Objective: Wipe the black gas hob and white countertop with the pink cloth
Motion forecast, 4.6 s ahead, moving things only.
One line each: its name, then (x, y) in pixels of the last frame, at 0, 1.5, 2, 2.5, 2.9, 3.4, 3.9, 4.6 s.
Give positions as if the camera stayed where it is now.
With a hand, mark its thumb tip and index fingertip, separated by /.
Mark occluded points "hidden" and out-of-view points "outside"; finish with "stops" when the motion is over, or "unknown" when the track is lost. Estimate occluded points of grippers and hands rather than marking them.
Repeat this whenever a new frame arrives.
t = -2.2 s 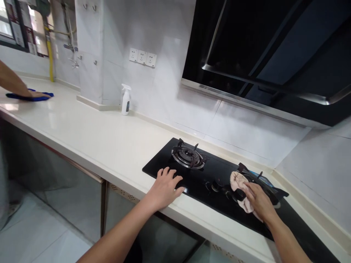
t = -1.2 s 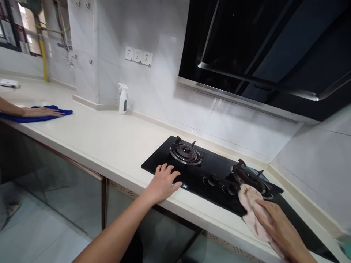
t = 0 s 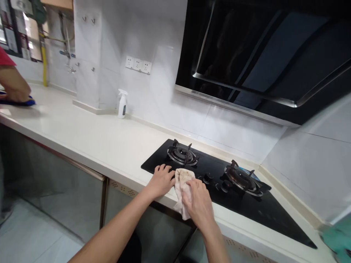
pink cloth: (184, 190) (251, 212) (268, 217) (248, 207) (235, 208) (208, 195) (188, 192) (191, 195)
left hand: (175, 178)/(176, 174) (177, 178)/(177, 174) (176, 178)/(177, 174) (176, 178)/(177, 174) (177, 178)/(177, 174) (176, 176)/(177, 174) (175, 176)/(176, 175) (175, 171)/(178, 166)
right hand: (188, 194)/(187, 186) (258, 205)/(260, 207) (266, 207)/(268, 205) (249, 209)/(246, 201) (229, 206)/(229, 199) (196, 192)/(198, 184) (192, 185)/(190, 179) (216, 196)/(216, 195)

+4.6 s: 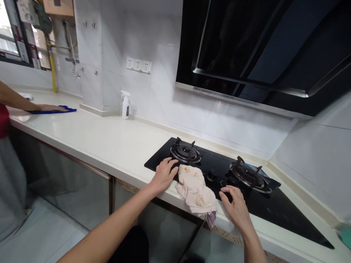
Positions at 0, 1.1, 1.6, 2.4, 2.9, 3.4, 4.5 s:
pink cloth: (196, 192) (202, 173) (195, 183) (165, 170) (176, 175) (127, 159) (194, 198)
left hand: (178, 169)/(181, 164) (208, 169)/(208, 164) (196, 180)/(201, 174) (173, 170)/(171, 164) (180, 178)/(185, 167) (132, 155)/(133, 148) (205, 216)/(207, 196)

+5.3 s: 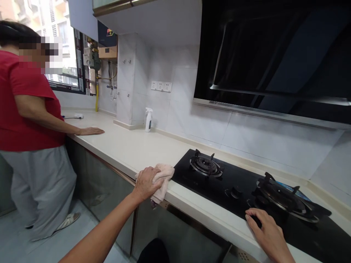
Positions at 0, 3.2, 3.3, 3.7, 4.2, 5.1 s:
pink cloth: (160, 181) (163, 167) (165, 166) (157, 177) (136, 167) (173, 191)
left hand: (160, 180)/(160, 172) (168, 162)/(169, 157) (172, 163)/(174, 159) (162, 175)/(167, 167) (141, 160)/(142, 154) (178, 179)/(181, 172)

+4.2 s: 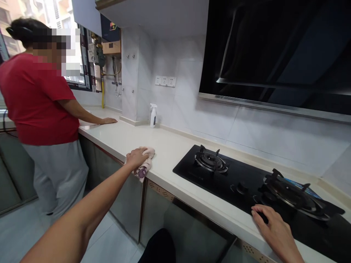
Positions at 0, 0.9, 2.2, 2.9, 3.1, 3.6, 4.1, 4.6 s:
pink cloth: (143, 161) (178, 184) (222, 204) (217, 207) (217, 207) (217, 207) (217, 207) (212, 199)
left hand: (147, 155)/(148, 149) (183, 173)/(186, 166) (237, 218)/(230, 193) (191, 197)/(192, 188) (189, 196)/(191, 188) (189, 196)/(191, 188) (190, 196)/(191, 188) (186, 194)/(191, 187)
right hand: (253, 213)/(251, 211) (253, 212)/(250, 210) (254, 213)/(251, 210) (253, 213)/(250, 209) (253, 214)/(249, 209) (252, 215)/(249, 209) (256, 210)/(254, 203) (195, 192)/(199, 185)

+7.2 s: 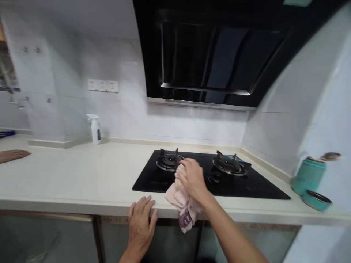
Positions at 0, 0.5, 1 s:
pink cloth: (183, 197) (188, 188) (188, 188)

